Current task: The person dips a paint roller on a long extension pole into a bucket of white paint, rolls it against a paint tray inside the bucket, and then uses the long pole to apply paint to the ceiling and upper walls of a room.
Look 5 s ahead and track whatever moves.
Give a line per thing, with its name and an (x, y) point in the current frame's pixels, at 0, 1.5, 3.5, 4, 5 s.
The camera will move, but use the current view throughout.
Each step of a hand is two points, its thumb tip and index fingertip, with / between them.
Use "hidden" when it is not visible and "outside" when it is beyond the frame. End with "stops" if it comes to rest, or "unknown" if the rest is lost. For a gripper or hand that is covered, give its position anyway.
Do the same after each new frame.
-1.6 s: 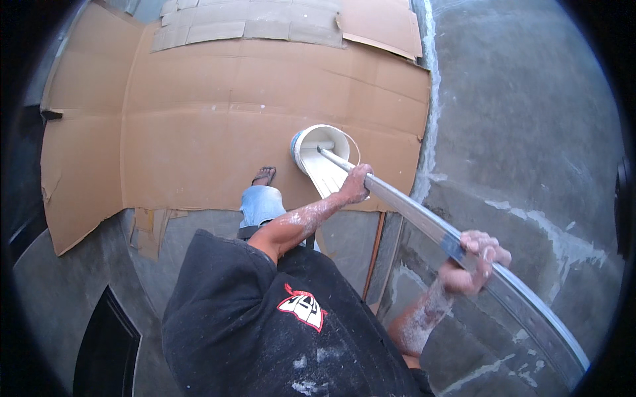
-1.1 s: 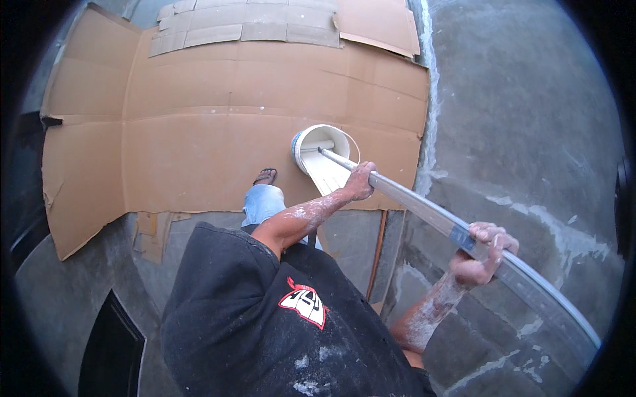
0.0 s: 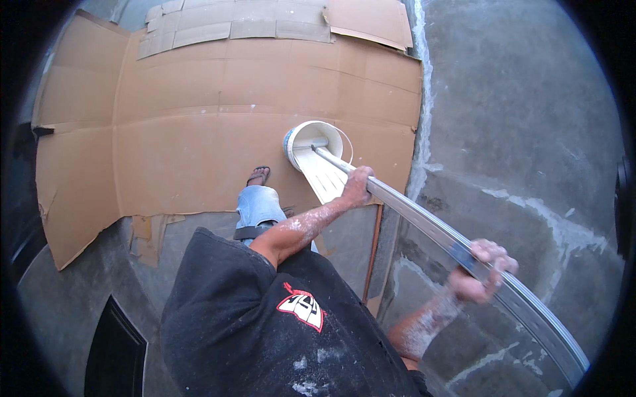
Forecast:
paint roller on long extension pole: (384, 192) (393, 223) (397, 250) (391, 277) (386, 312)
left hand: (370, 189)/(373, 179) (384, 227)/(394, 216) (383, 248)/(394, 241) (379, 267)/(388, 262) (390, 230)/(384, 228)
right hand: (501, 266)/(498, 263) (511, 349)/(505, 340) (484, 384)/(481, 376) outside/(458, 388) outside

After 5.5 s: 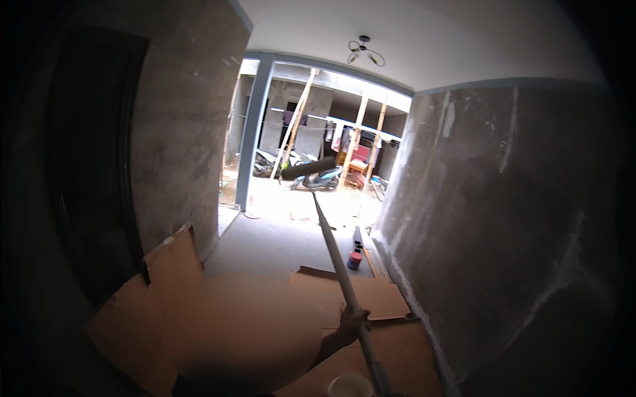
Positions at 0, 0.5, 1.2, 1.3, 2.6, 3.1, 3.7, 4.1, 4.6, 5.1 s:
paint roller on long extension pole: (354, 308) (282, 197) (280, 129) (281, 128) (285, 92) (302, 80) (299, 78) (299, 78) (296, 79) (294, 83)
left hand: (368, 310)/(361, 309) (296, 224)/(289, 219) (275, 159)/(279, 155) (271, 164)/(276, 161) (244, 189)/(237, 189) (257, 165)/(252, 157) (261, 155)/(255, 149) (263, 158)/(257, 153) (263, 167)/(257, 162) (265, 173)/(257, 170)
right hand: (403, 395)/(406, 389) (281, 326)/(294, 320) (263, 228)/(268, 219) (263, 224)/(269, 214) (277, 98)/(286, 92) (300, 76)/(309, 72) (304, 66)/(311, 64) (303, 67)/(311, 64) (297, 71)/(306, 64) (292, 75)/(300, 68)

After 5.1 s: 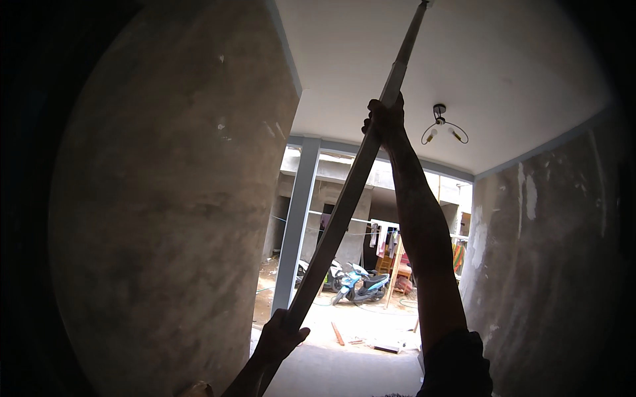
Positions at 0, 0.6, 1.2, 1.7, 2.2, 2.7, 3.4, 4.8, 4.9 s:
paint roller on long extension pole: (382, 114) (386, 117) (414, 119) (439, 129) (428, 124) (397, 119) (382, 110) (388, 109) (388, 109)
left hand: (308, 331)/(291, 322) (324, 362)/(303, 353) (364, 395)/(344, 390) outside outside (344, 389)/(327, 379) (317, 340)/(300, 323) (308, 285)/(294, 267) (308, 287)/(294, 270)
right hand: (371, 105)/(385, 94) (367, 107)/(384, 89) (381, 103)/(397, 81) (392, 107)/(406, 81) (389, 106)/(400, 83) (373, 108)/(391, 87) (369, 104)/(384, 90) (393, 96)/(400, 95) (392, 96)/(399, 94)

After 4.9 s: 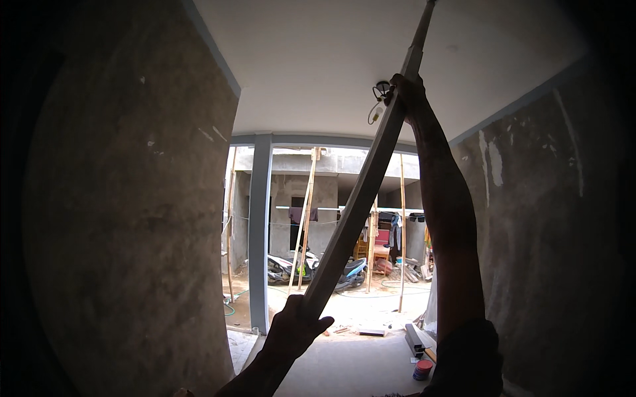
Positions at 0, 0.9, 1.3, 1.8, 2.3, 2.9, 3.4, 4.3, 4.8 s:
paint roller on long extension pole: (402, 97) (397, 98) (390, 107) (408, 98) (381, 89) (227, 91) (241, 94) (219, 93) (190, 102)
left hand: (331, 323)/(307, 306) (336, 332)/(319, 316) (347, 351)/(328, 338) (344, 326)/(321, 312) (324, 348)/(299, 332) (235, 371)/(217, 346) (229, 345)/(216, 317) (228, 370)/(217, 352) (226, 386)/(213, 371)
right hand: (391, 80)/(398, 78) (384, 84)/(391, 80) (374, 99)/(384, 86) (398, 85)/(404, 80) (369, 74)/(377, 70) (230, 82)/(243, 75) (250, 83)/(260, 78) (228, 84)/(240, 77) (198, 92)/(216, 69)

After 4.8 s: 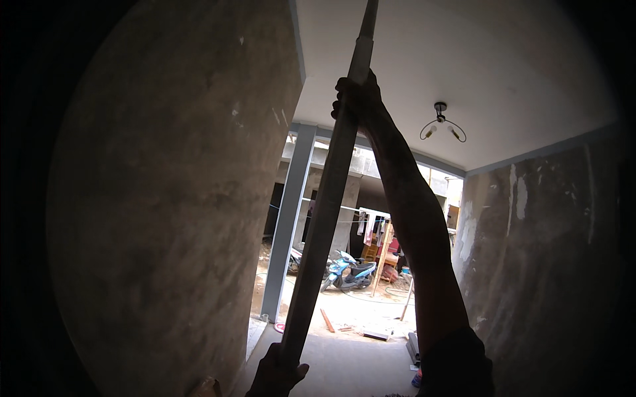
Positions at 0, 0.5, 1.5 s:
paint roller on long extension pole: (354, 97) (329, 86) (256, 74)
left hand: (306, 368)/(293, 353) (291, 355)/(277, 340) (249, 345)/(239, 335)
right hand: (340, 85)/(356, 70) (321, 78)/(333, 70) (255, 70)/(273, 54)

